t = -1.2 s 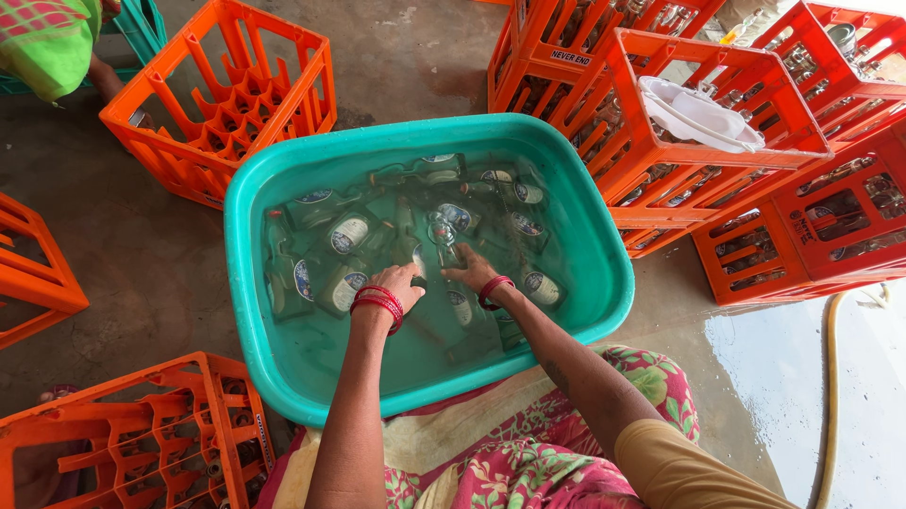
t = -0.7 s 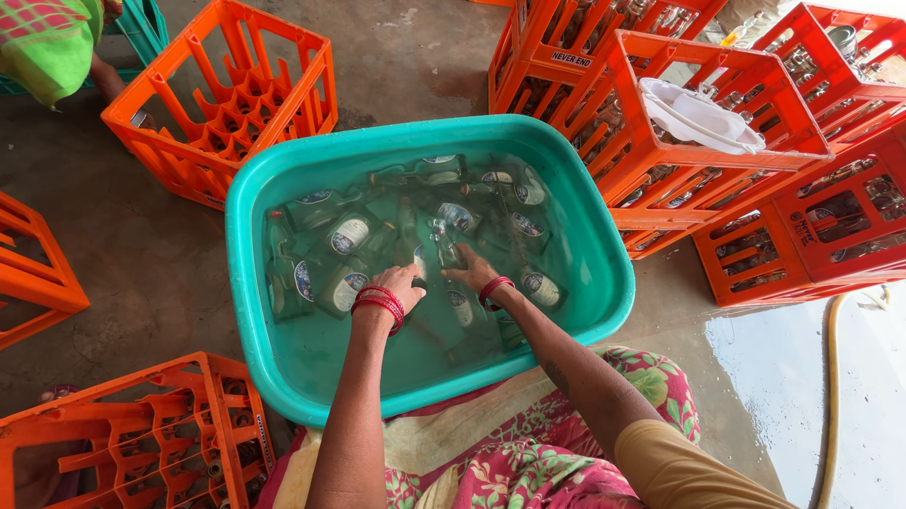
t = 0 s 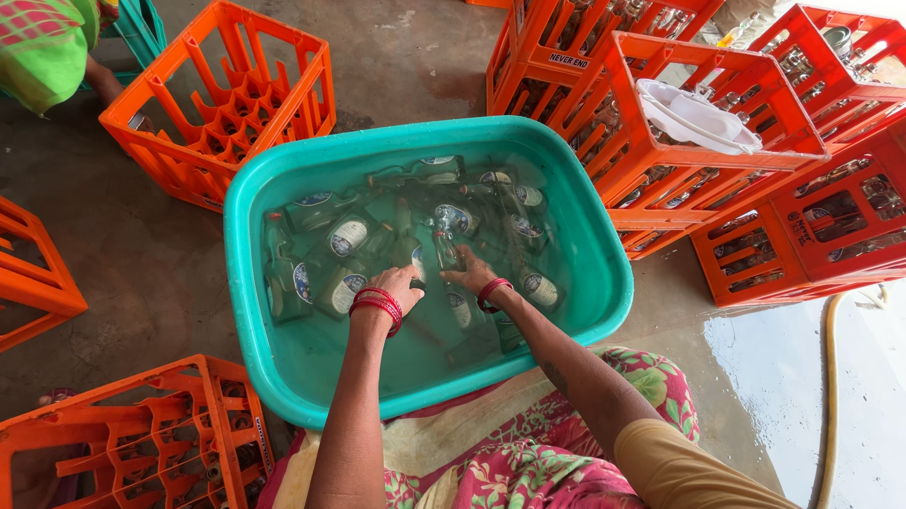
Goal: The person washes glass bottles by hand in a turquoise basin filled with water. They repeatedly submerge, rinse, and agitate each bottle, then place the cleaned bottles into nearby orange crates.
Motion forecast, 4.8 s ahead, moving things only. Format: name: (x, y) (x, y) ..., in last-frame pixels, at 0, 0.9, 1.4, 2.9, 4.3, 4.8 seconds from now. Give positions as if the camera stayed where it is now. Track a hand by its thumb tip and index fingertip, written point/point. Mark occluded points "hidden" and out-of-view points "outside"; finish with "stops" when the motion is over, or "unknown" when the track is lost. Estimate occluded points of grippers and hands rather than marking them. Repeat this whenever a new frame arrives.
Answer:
clear glass bottle with label: (449, 252) (507, 134) (511, 223) (550, 244) (585, 218) (592, 214)
left hand: (418, 293)/(412, 275) (420, 290)/(415, 272) (417, 298)/(415, 280) (406, 333)/(411, 321) stops
right hand: (443, 277)/(454, 251) (506, 125)/(514, 101) (494, 221)/(483, 182) (547, 268)/(514, 220) (575, 253)/(533, 210) (581, 246)/(536, 208)

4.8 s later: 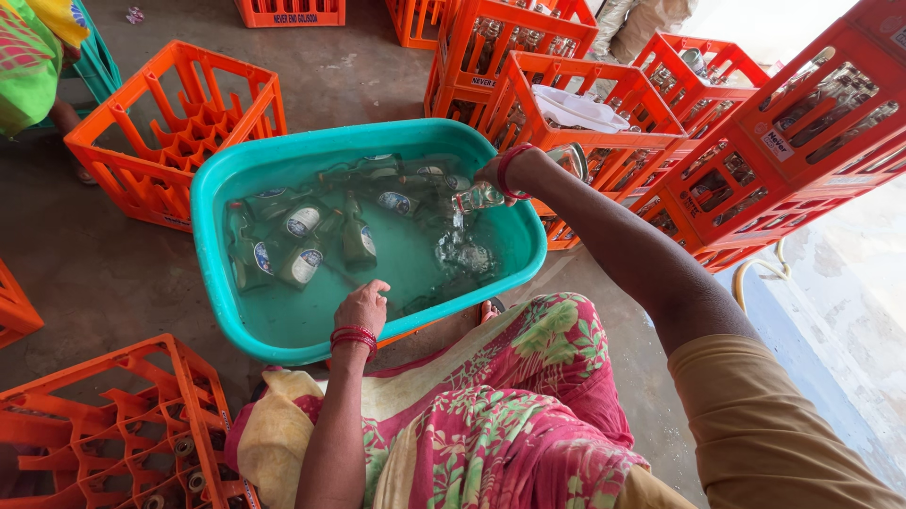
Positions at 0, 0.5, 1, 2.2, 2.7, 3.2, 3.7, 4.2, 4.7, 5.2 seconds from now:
clear glass bottle with label: (521, 181) (519, 175) (505, 177) (81, 502) hidden hidden hidden hidden hidden hidden
clear glass bottle with label: hidden hidden hidden hidden hidden (449, 256) (449, 256) (437, 262) (393, 213) (380, 213)
left hand: (381, 297)/(384, 287) (384, 295)/(387, 285) (410, 256)/(404, 241) (68, 489)/(32, 496) (140, 477)/(143, 470) (122, 433)/(110, 428) (365, 254)/(362, 244) (355, 271)/(353, 262) (371, 253)/(370, 257) (369, 260)/(356, 252)
right hand: (516, 207)/(477, 183) (512, 205)/(475, 182) (490, 200)/(461, 183) (429, 305)/(391, 262) (467, 310)/(439, 280) (480, 267)/(477, 253) (437, 313)/(429, 305) (445, 329)/(433, 314) (403, 297)/(408, 277) (394, 288)/(396, 272)

